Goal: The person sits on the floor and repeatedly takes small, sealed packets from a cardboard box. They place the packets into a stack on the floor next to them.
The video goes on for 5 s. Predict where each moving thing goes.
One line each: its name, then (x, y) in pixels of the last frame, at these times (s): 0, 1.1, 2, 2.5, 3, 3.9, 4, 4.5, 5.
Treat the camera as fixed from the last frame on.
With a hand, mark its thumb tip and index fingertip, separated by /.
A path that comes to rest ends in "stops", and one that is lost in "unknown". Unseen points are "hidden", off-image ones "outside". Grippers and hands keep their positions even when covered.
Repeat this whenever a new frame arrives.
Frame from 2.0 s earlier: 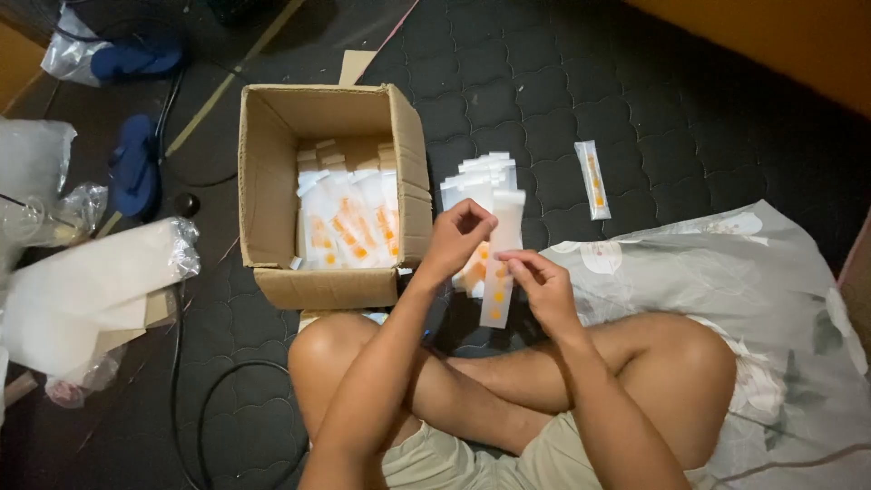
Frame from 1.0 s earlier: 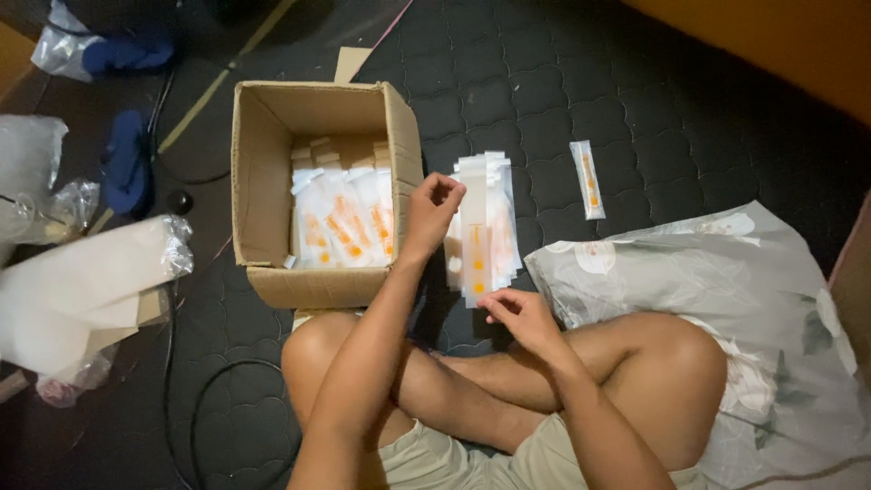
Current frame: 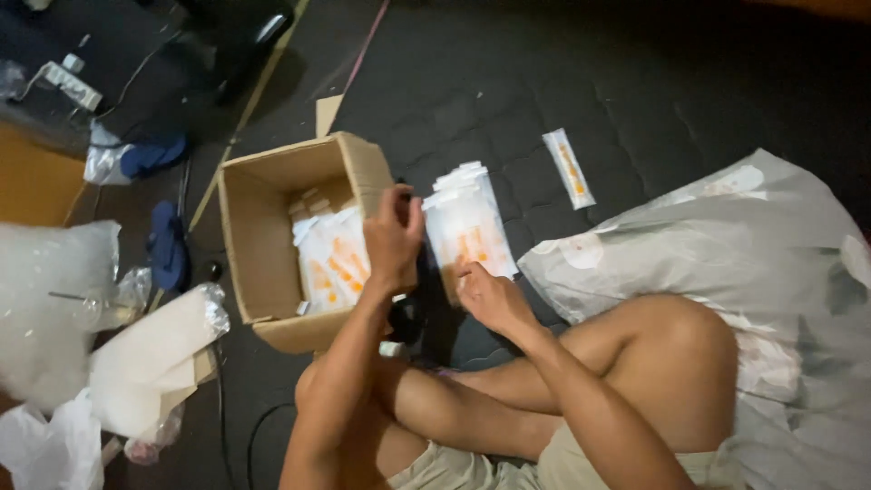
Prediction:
translucent packet with orange print: hidden hidden (317, 252) (476, 250) (489, 247) (456, 225) (454, 225) (455, 223) (486, 263)
left hand: (416, 200)/(410, 191) (339, 269)/(338, 262) (296, 271)/(287, 271) (418, 261)/(420, 258) (434, 250)/(435, 252) (377, 229)/(382, 225) (375, 230)/(381, 225) (379, 232)/(385, 228) (452, 300)/(455, 290)
right hand: (463, 293)/(464, 276) (346, 290)/(355, 288) (338, 237)/(339, 221) (501, 260)/(510, 249) (482, 248)/(487, 254) (522, 216)/(523, 210) (522, 217)/(522, 210) (518, 212)/(522, 204) (501, 211)/(504, 203)

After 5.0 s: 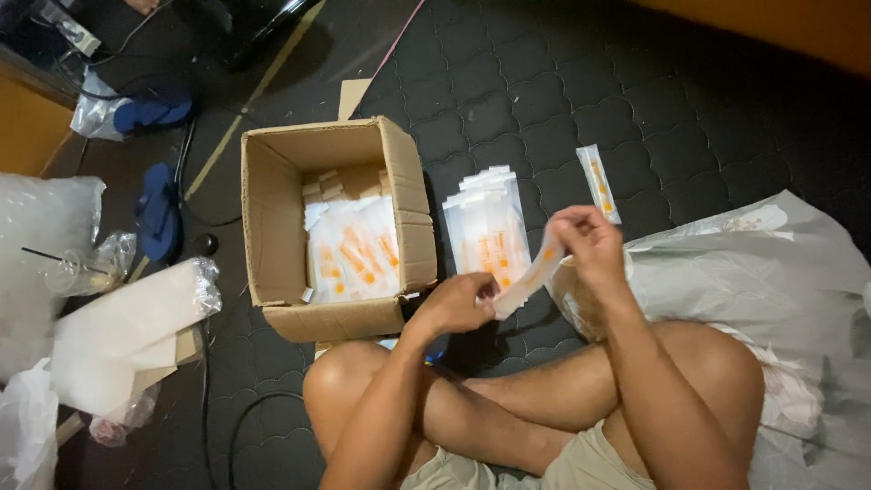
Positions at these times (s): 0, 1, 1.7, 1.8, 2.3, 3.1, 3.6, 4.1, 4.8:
translucent packet with orange print: (532, 275) (485, 298) (481, 298) (481, 299) (485, 276) (560, 271) (526, 241) (529, 240) (541, 263)
left hand: (491, 310)/(492, 299) (465, 228)/(464, 230) (462, 227)/(463, 229) (462, 228)/(463, 229) (440, 220)/(442, 219) (489, 270)/(491, 268) (454, 258)/(452, 257) (454, 254)/(453, 250) (488, 292)/(501, 286)
right hand: (557, 222)/(560, 214) (497, 340)/(498, 325) (489, 339)/(491, 333) (487, 340)/(491, 334) (514, 310)/(508, 305) (508, 271)/(512, 273) (565, 239)/(569, 239) (567, 237)/(570, 238) (548, 242)/(553, 236)

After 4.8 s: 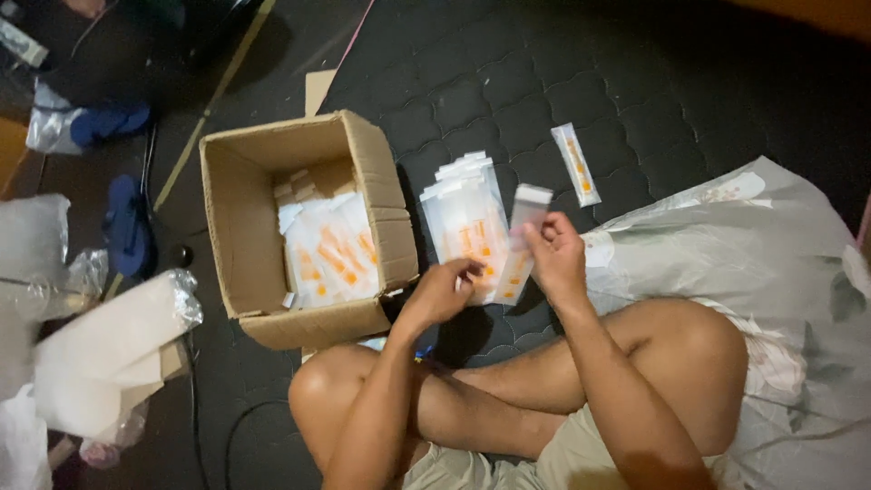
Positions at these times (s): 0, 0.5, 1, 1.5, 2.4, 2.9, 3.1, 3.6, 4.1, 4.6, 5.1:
translucent packet with orange print: (520, 246) (478, 274) (464, 259) (466, 261) (467, 254) (485, 279) (481, 272) (456, 269) (463, 273) (479, 252) (551, 272)
left hand: (469, 281)/(482, 273) (453, 226)/(452, 223) (446, 209)/(445, 206) (448, 208)/(446, 205) (456, 228)/(445, 209) (470, 237)/(482, 238) (477, 233)/(477, 234) (435, 205)/(435, 205) (443, 208)/(441, 207) (421, 216)/(419, 214) (472, 275)/(468, 275)
right hand: (526, 225)/(531, 219) (477, 267)/(481, 249) (475, 316)/(476, 295) (479, 320)/(480, 298) (482, 300)/(486, 302) (524, 247)/(492, 249) (492, 254)/(481, 250) (477, 322)/(472, 324) (481, 324)/(476, 326) (508, 291)/(521, 288) (497, 272)/(506, 255)

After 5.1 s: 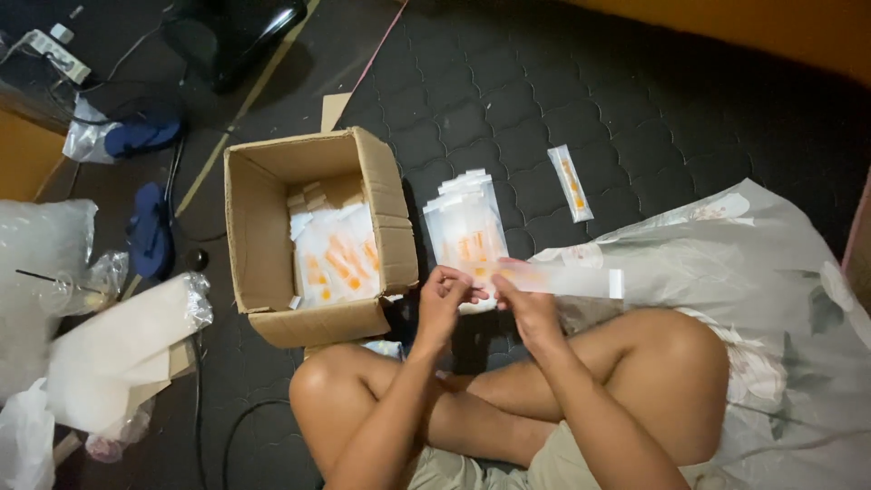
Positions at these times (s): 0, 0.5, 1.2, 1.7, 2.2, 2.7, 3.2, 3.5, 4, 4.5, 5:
translucent packet with orange print: (544, 279) (495, 258) (488, 251) (488, 251) (521, 264) (473, 285) (457, 263) (457, 267) (458, 268) (470, 256) (531, 280)
left hand: (469, 279)/(466, 279) (428, 270)/(426, 272) (421, 263)/(417, 264) (422, 263)/(418, 263) (482, 315)/(475, 305) (460, 250)/(458, 253) (439, 214)/(438, 215) (442, 218)/(440, 219) (442, 219)/(440, 219) (420, 230)/(421, 232) (476, 298)/(473, 296)
right hand: (494, 277)/(503, 263) (516, 257)/(521, 261) (530, 249)/(532, 247) (529, 250)/(530, 249) (538, 237)/(538, 235) (470, 281)/(471, 273) (469, 327)/(469, 320) (468, 332)/(470, 326) (467, 333)/(465, 325) (522, 287)/(522, 286) (492, 286)/(495, 285)

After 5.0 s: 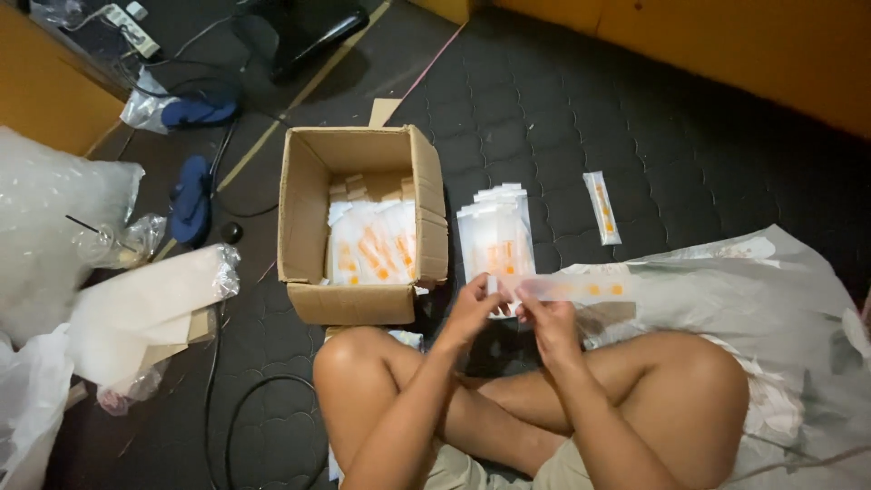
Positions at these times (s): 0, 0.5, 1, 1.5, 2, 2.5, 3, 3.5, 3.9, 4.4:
translucent packet with orange print: (561, 287) (517, 265) (514, 266) (513, 265) (528, 265) (529, 307) (509, 297) (503, 280) (501, 271) (498, 269)
left hand: (506, 296)/(503, 294) (464, 274)/(462, 271) (461, 272)/(457, 270) (459, 271)/(455, 271) (478, 285)/(474, 285) (509, 288)/(507, 274) (488, 240)/(486, 241) (485, 221)/(485, 221) (485, 211)/(483, 212) (481, 212)/(480, 212)
right hand: (520, 289)/(522, 289) (561, 275)/(566, 277) (565, 274)/(571, 273) (564, 275)/(570, 275) (579, 269)/(584, 269) (531, 279)/(533, 270) (510, 294)/(516, 280) (511, 300)/(515, 284) (510, 298)/(513, 286) (507, 296)/(508, 294)

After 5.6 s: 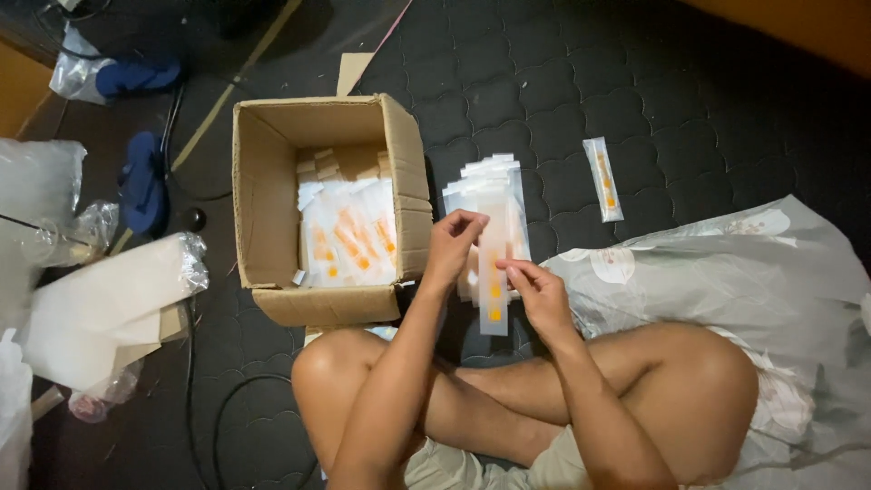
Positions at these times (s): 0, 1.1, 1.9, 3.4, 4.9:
translucent packet with orange print: (494, 267) (478, 243) (491, 243) hidden hidden
translucent packet with orange print: hidden hidden hidden (306, 203) (517, 270)
left hand: (486, 219)/(486, 218) (472, 197)/(471, 200) (481, 218)/(463, 180) (281, 206)/(287, 190) (440, 261)/(438, 262)
right hand: (508, 267)/(498, 261) (499, 294)/(487, 295) (489, 304)/(490, 288) (319, 223)/(325, 212) (590, 267)/(584, 258)

